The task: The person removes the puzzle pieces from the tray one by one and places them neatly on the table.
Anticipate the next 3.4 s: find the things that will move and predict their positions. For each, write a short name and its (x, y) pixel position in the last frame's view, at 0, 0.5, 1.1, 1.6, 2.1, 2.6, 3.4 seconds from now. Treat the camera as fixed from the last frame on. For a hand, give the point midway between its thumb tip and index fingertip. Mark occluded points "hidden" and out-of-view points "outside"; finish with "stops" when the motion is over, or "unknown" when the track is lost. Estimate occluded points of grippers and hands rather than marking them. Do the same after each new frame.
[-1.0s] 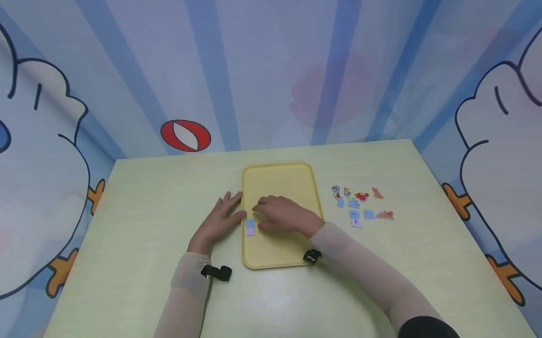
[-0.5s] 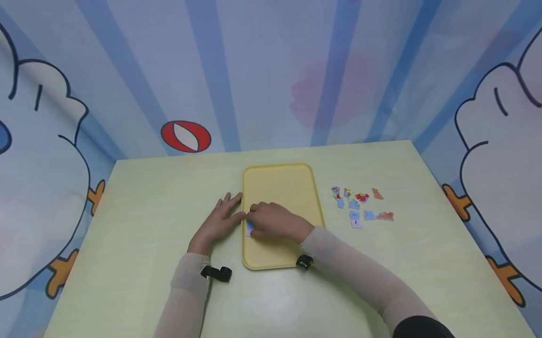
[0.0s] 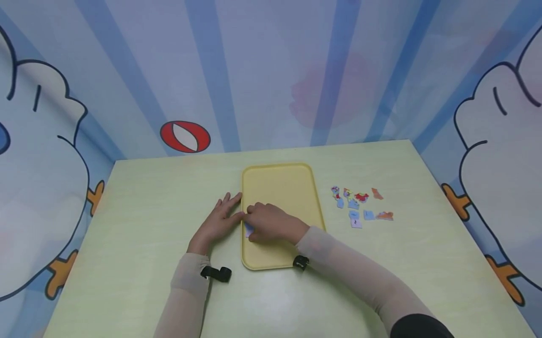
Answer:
blue and lilac puzzle piece: (250, 229) (251, 229) (261, 225) (276, 221) (292, 217) (310, 214) (332, 214)
right hand: (248, 223) (252, 225) (263, 223) (278, 219) (291, 215) (307, 213) (327, 212)

